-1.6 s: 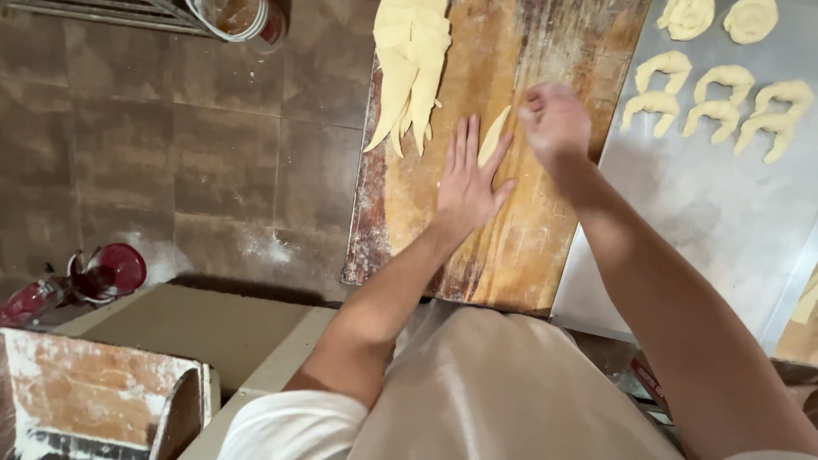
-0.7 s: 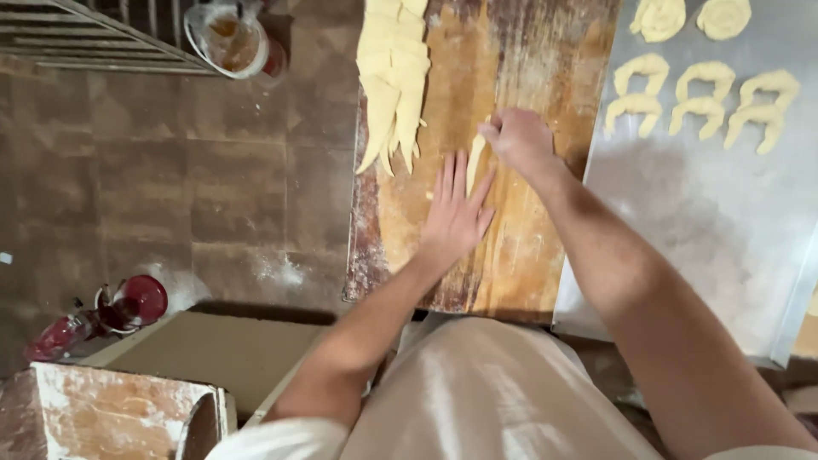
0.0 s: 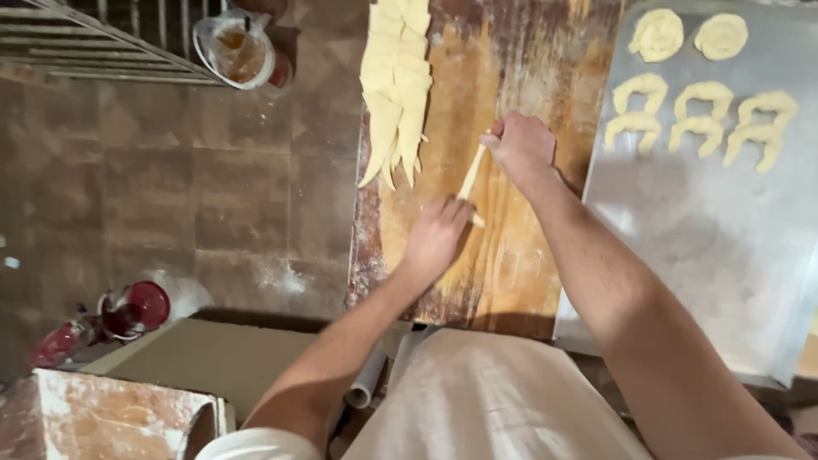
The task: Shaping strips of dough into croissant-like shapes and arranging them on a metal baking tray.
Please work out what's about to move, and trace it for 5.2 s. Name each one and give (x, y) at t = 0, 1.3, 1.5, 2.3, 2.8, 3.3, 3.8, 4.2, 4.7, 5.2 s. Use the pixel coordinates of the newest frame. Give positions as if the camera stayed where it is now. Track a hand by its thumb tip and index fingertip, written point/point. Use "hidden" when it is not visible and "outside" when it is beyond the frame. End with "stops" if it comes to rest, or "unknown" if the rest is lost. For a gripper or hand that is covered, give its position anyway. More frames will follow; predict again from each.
croissant dough piece: (468, 192) (566, 233) (746, 217) outside outside (805, 119) stops
croissant dough piece: hidden hidden hidden hidden hidden hidden (378, 152) (376, 151) (457, 286) (482, 248)
left hand: (461, 224)/(468, 203) (569, 240)/(585, 204) (740, 214)/(766, 194) outside outside (651, 260)/(640, 212) (371, 117)/(374, 101) (376, 121)/(374, 112) (446, 261)/(444, 250) (465, 239)/(462, 228)
right hand: (481, 140)/(497, 135) (572, 242)/(572, 223) (776, 235)/(773, 210) outside outside outside (575, 253)/(592, 221) (445, 185)/(446, 154) (459, 260)/(456, 248) (488, 276)/(505, 272)

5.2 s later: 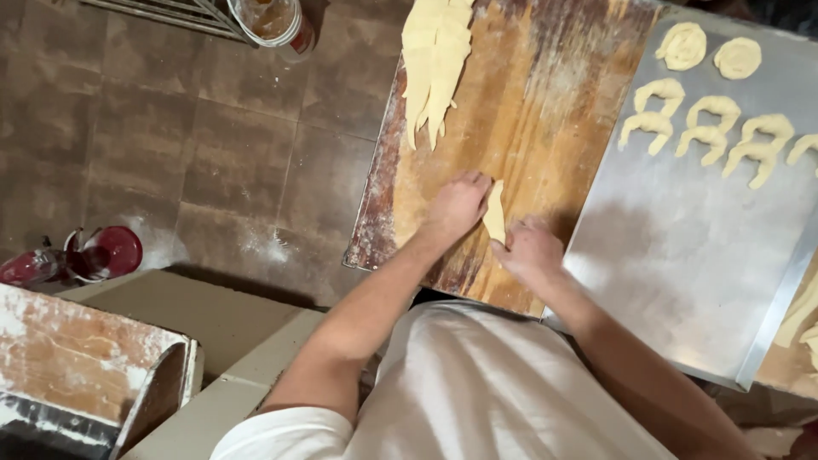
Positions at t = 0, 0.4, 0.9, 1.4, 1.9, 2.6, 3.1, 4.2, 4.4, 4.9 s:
croissant dough piece: (493, 213) (464, 222) (497, 149) (496, 148) (503, 137) (491, 170) (500, 118) (806, 202) outside (799, 166)
left hand: (479, 201)/(478, 190) (472, 281)/(462, 241) (509, 188)/(510, 146) (494, 182)/(501, 160) (531, 169)/(527, 121) (487, 194)/(499, 174) (558, 100)/(557, 47) (794, 196)/(808, 186) (813, 171)/outside (797, 173)/(794, 164)
right hand: (493, 242)/(511, 241) (471, 207)/(472, 195) (519, 120)/(522, 112) (505, 127)/(521, 130) (524, 113)/(530, 114) (510, 118)/(527, 115) (557, 85)/(559, 83) outside outside (816, 187)/outside

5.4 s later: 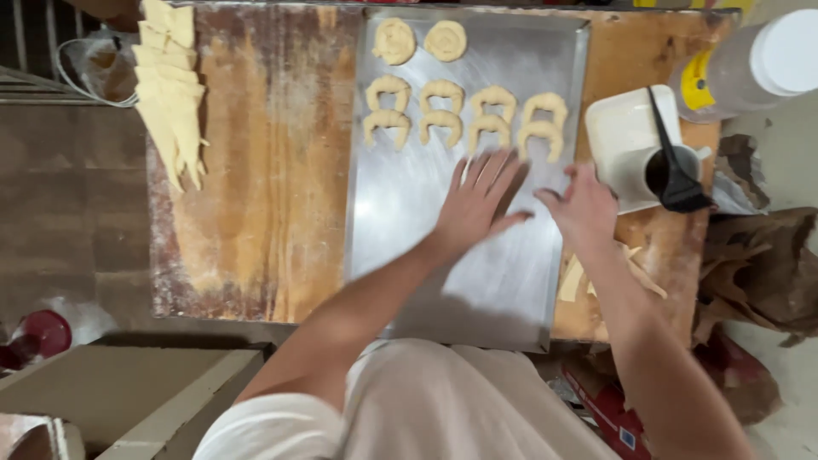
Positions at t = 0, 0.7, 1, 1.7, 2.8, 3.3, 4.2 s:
croissant dough piece: hidden (130, 134) (110, 203) (225, 241) (213, 147) (228, 186) (236, 172)
left hand: (518, 217)/(507, 159) (116, 117)/(112, 103) (107, 207)/(108, 196) (218, 240)/(213, 231) (256, 167)/(224, 115) (224, 242)/(228, 217) (234, 200)/(240, 178)
right hand: (537, 194)/(566, 174) (255, 237)/(260, 209) (144, 238)/(134, 201) (233, 268)/(249, 264) (283, 112)/(293, 110) (238, 150)/(256, 145) (238, 140)/(256, 135)

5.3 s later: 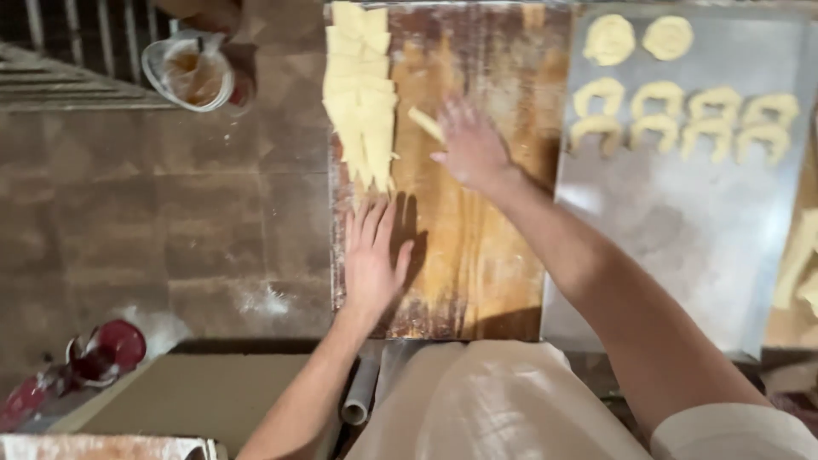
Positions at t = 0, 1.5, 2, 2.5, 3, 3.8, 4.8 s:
croissant dough piece: (431, 126) (595, 160) stops
croissant dough piece: hidden hidden (383, 163) (471, 267) (462, 254) (466, 176) (464, 187)
left hand: (412, 244)/(391, 199) (586, 197)/(563, 168) (379, 134)/(370, 111) (450, 248)/(446, 241) (449, 267)/(442, 262) (512, 197)/(481, 145) (517, 160)/(488, 109)
right hand: (438, 158)/(447, 111) (597, 205)/(629, 196) (549, 257)/(558, 235) (472, 243)/(469, 235) (474, 262)/(485, 254) (503, 132)/(513, 132) (520, 108)/(514, 115)

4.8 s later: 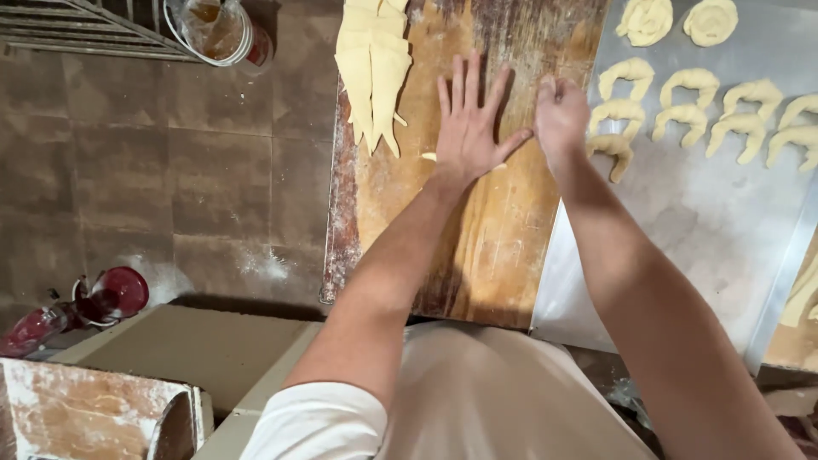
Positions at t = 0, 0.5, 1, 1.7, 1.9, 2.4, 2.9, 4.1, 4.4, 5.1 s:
croissant dough piece: (465, 160) (462, 183) (485, 148) (588, 219) (681, 168) (673, 149) (679, 152) (665, 154) stops
croissant dough piece: hidden hidden hidden hidden hidden hidden hidden (359, 98) (359, 111) (459, 237)
left hand: (524, 135)/(500, 78) (460, 214)/(467, 190) (508, 142)/(478, 81) (572, 221)/(586, 188) (657, 167)/(674, 155) (657, 161)/(653, 163) (671, 186)/(709, 104) (352, 78)/(347, 45) (356, 98)/(349, 82) (439, 219)/(436, 212)
right hand: (536, 82)/(529, 90) (471, 128)/(492, 122) (492, 127)/(498, 101) (582, 226)/(588, 204) (684, 177)/(697, 163) (684, 167)/(697, 173) (678, 184)/(695, 182) (581, 269)/(595, 273) (533, 255)/(536, 239) (470, 227)/(474, 218)

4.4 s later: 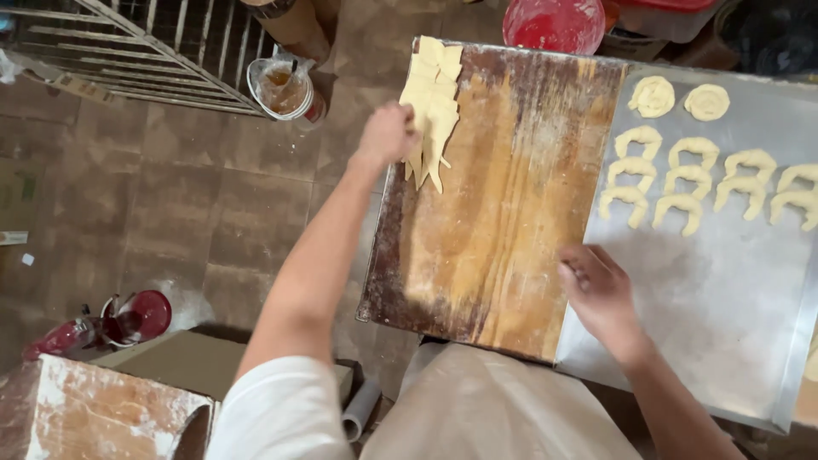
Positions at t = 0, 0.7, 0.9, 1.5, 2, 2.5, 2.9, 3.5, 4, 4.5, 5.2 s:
croissant dough piece: (414, 148) (492, 259) (486, 249) (496, 222) (502, 198) (500, 205) (513, 170) (509, 204) (535, 175) (744, 230) (751, 213)
left hand: (414, 138)/(409, 126) (475, 242)/(473, 236) (482, 249)/(475, 243) (496, 276)/(497, 238) (547, 191)/(534, 159) (494, 248)/(506, 220) (561, 163)/(546, 126) (525, 213)/(528, 184) (532, 176)/(529, 154) (712, 232)/(736, 219) (717, 216)/(721, 205)
right hand: (562, 269)/(564, 255) (503, 250)/(506, 243) (496, 270)/(508, 267) (508, 190)/(512, 182) (558, 148)/(557, 156) (518, 165)/(533, 165) (574, 124)/(568, 138) (524, 152)/(538, 153) (588, 191)/(589, 188) (754, 244)/(762, 233) (758, 229)/(767, 235)

